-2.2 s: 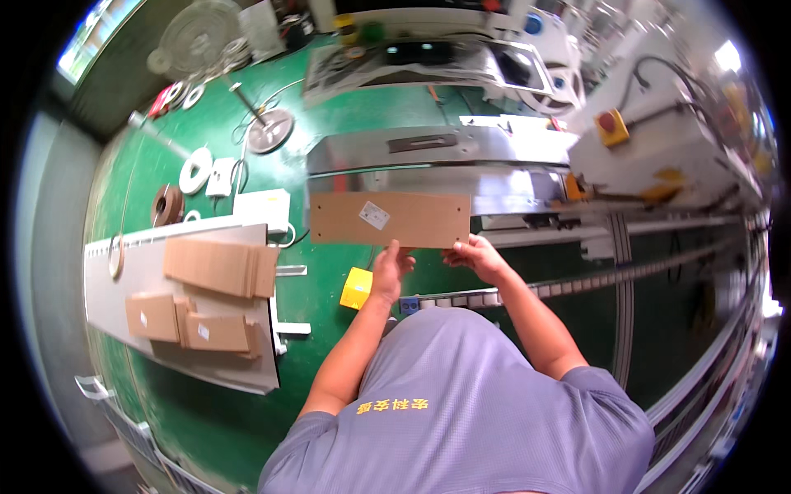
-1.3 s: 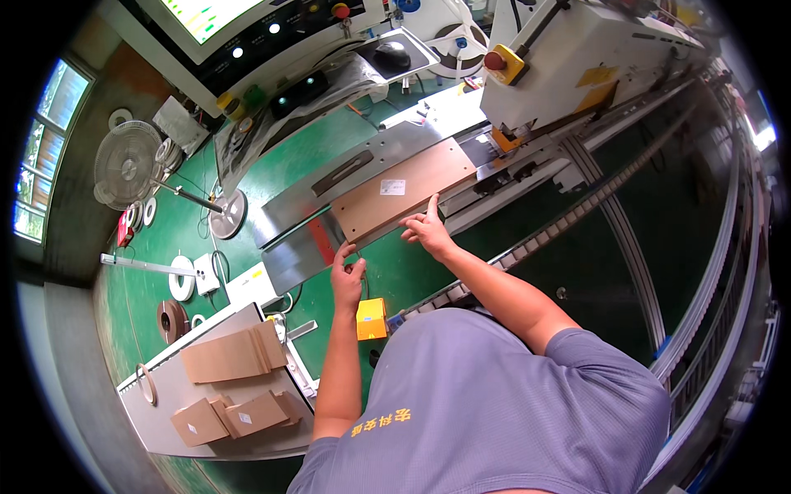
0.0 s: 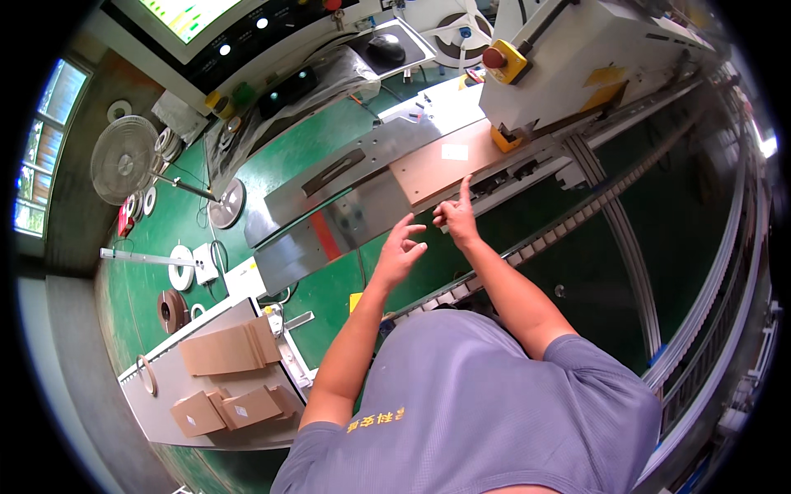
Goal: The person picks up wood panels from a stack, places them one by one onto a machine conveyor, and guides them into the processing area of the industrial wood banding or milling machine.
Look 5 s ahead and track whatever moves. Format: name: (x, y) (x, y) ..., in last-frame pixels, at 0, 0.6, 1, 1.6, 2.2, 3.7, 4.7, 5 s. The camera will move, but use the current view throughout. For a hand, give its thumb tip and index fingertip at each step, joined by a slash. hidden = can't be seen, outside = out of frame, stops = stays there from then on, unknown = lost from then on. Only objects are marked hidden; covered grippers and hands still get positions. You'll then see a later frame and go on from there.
narrow wood panel with white label: (450, 162) (508, 133) hidden hidden hidden hidden hidden hidden
narrow wood panel with white label: (252, 408) (244, 406) (258, 405) (272, 343) (370, 232) (428, 173) (494, 137) hidden
left hand: (422, 247)/(422, 229) (269, 386)/(265, 397) (290, 407)/(293, 409) (336, 329)/(326, 323) (372, 267)/(370, 258) (401, 261)/(403, 235) (280, 397)/(285, 413) (302, 404)/(305, 405)
right hand: (443, 204)/(471, 179) (509, 163)/(508, 155) (395, 259)/(382, 234) (341, 324)/(336, 313) (428, 227)/(438, 216) (408, 230)/(435, 197) (496, 174)/(504, 151) (424, 240)/(414, 218)

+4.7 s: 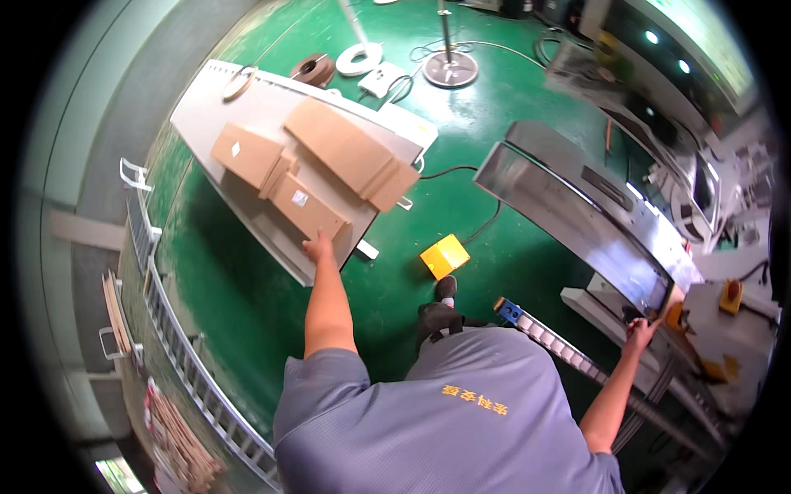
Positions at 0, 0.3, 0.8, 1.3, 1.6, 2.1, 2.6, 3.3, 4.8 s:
narrow wood panel with white label: (308, 207) (307, 217) (388, 225) (575, 230) (623, 258) (629, 255) (635, 259) (660, 283) hidden
narrow wood panel with white label: hidden hidden (308, 214) (308, 214) (308, 214) (308, 214) (308, 214) (308, 214) (359, 259)
left hand: (323, 228)/(308, 240) (331, 253)/(331, 256) (400, 248)/(398, 242) (565, 266)/(567, 262) (558, 253)/(563, 242) (551, 250)/(559, 233) (552, 261)/(561, 251) (599, 308)/(611, 295) (369, 267)/(368, 259)
right hand: (641, 316)/(657, 311) (582, 293)/(593, 273) (522, 284)/(520, 268) (557, 298)/(556, 285) (578, 281)/(597, 278) (575, 264)/(603, 273) (559, 262)/(593, 263) (605, 288)/(630, 297) (549, 282)/(540, 256)

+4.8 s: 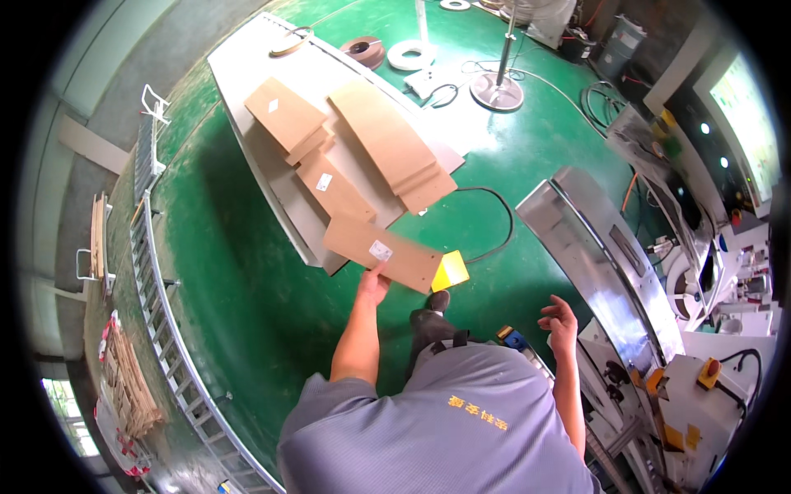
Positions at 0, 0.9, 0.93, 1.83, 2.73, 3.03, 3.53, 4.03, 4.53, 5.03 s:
narrow wood panel with white label: (382, 252) (624, 316) (627, 318) (640, 338) (650, 381) hidden hidden hidden hidden hidden
narrow wood panel with white label: (332, 189) (332, 189) (332, 189) (332, 189) (347, 183) (339, 197) (416, 241) (590, 289) (629, 320) (632, 326)
left hand: (384, 262)/(383, 253) (568, 291)/(572, 287) (567, 290)/(571, 286) (575, 334)/(586, 329) (365, 212)/(347, 214) (354, 233)/(353, 241) (421, 262)/(421, 254) (548, 289)/(553, 288) (559, 294)/(567, 286) (568, 315)/(580, 308)
right hand: (554, 324)/(552, 297) (586, 334)/(605, 335) (588, 330)/(606, 334) (587, 326)/(610, 339) (600, 363)/(620, 353) (559, 325)/(561, 301) (533, 319)/(529, 306) (591, 338)/(586, 337) (600, 325)/(611, 342) (576, 313)/(600, 323)

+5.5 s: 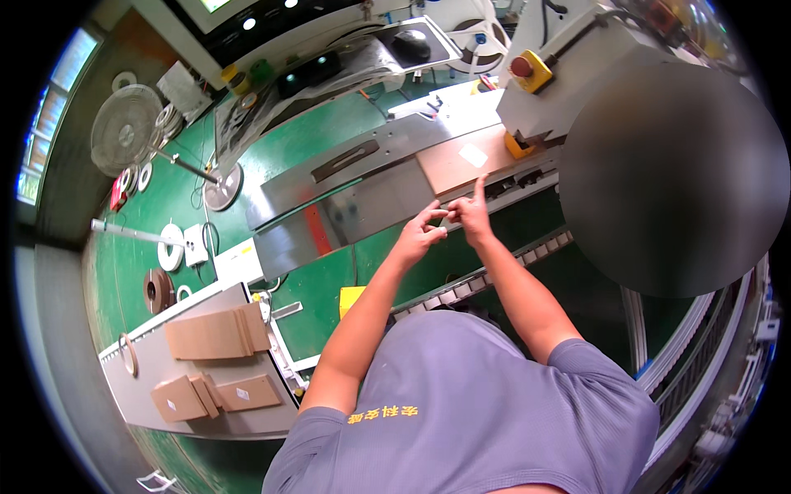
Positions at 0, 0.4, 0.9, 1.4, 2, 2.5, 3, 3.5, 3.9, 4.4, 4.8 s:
narrow wood panel with white label: (467, 159) (483, 162) hidden hidden hidden hidden hidden hidden hidden hidden hidden
narrow wood panel with white label: (248, 393) (248, 393) (248, 393) (247, 391) (281, 391) (268, 310) (376, 222) (390, 192) (417, 180) (477, 154) hidden
left hand: (441, 232)/(445, 217) (308, 317)/(302, 312) (313, 373)/(298, 381) (275, 371)/(268, 394) (314, 385)/(316, 394) (337, 307)/(328, 296) (377, 260)/(378, 250) (348, 250)/(341, 235) (379, 248)/(372, 230) (461, 222)/(466, 206) (429, 257)/(431, 243)
right hand: (457, 201)/(484, 179) (494, 181)/(509, 159) (400, 262)/(384, 234) (416, 274)/(396, 253) (414, 281)/(393, 261) (344, 299)/(340, 293) (438, 226)/(445, 217) (395, 231)/(427, 204) (403, 231)/(437, 200) (485, 192)/(509, 168) (475, 201)/(481, 173)

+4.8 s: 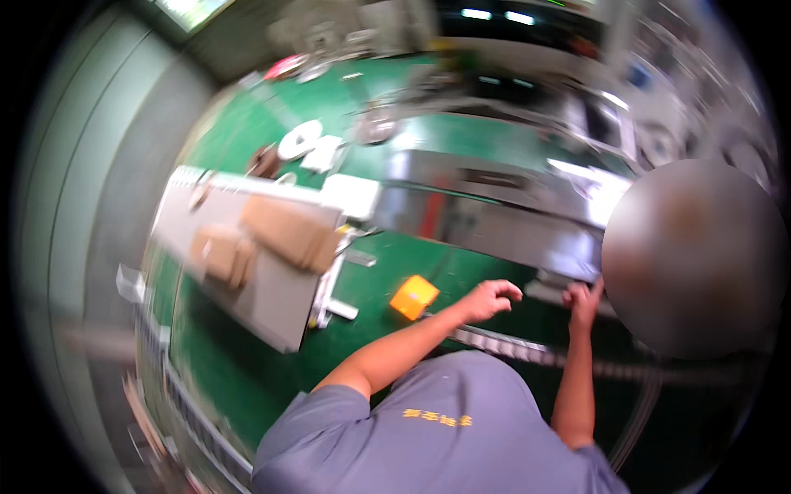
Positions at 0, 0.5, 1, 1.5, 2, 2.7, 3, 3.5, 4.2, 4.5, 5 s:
wide wood panel with white label: (216, 252) (216, 252) (214, 251) (220, 255) (258, 280) (303, 304) (340, 292) (470, 243) (541, 250) (570, 257) (594, 258)
left hand: (507, 303)/(517, 294) (315, 314)/(312, 315) (238, 276)/(247, 289) (249, 278)/(255, 276) (298, 319)/(302, 313) (357, 335)/(371, 334) (306, 313)/(317, 305) (413, 258)/(421, 255) (452, 266)/(453, 260) (499, 287)/(501, 279) (324, 271)/(318, 262)
right hand: (573, 288)/(594, 268) (404, 285)/(397, 274) (272, 223)/(280, 230) (247, 235)/(256, 246) (294, 269)/(299, 272) (362, 311)/(367, 310) (420, 298)/(423, 289) (528, 292)/(552, 291) (510, 291)/(551, 283) (515, 292)/(553, 284) (532, 291)/(566, 284)

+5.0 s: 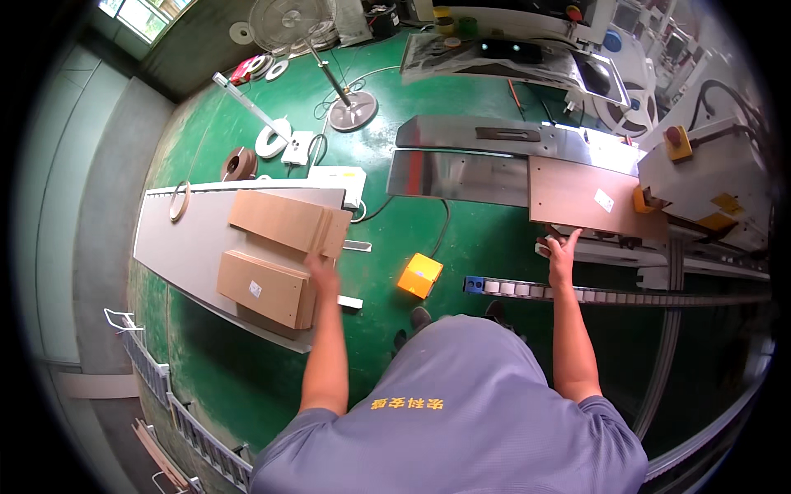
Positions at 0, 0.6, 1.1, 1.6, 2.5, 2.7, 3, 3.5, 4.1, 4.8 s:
wide wood panel with white label: (596, 200) (637, 194) (682, 225) (682, 225) hidden hidden hidden hidden hidden hidden
wide wood panel with white label: (261, 288) (267, 294) (328, 314) (453, 201) (532, 190) (559, 194) (579, 195) (607, 197) (646, 209) (646, 209)
wide wood panel with white label: hidden hidden (259, 292) (259, 292) (259, 292) (259, 292) (259, 292) (259, 292) (273, 294) (320, 282)
left hand: (332, 262)/(323, 254) (294, 318)/(294, 322) (323, 332)/(325, 324) (449, 224)/(455, 219) (433, 228)/(437, 219) (465, 233)/(471, 225) (493, 240)/(501, 231) (538, 242)/(546, 229) (296, 314)/(291, 326) (323, 309)/(325, 305)
right hand: (551, 237)/(578, 227) (598, 211)/(605, 214) (526, 241)/(529, 230) (542, 234)/(557, 226) (528, 229)/(562, 222) (528, 230)/(562, 222) (528, 230)/(563, 223) (549, 233)/(583, 224) (569, 227)/(590, 208) (534, 248)/(547, 219)

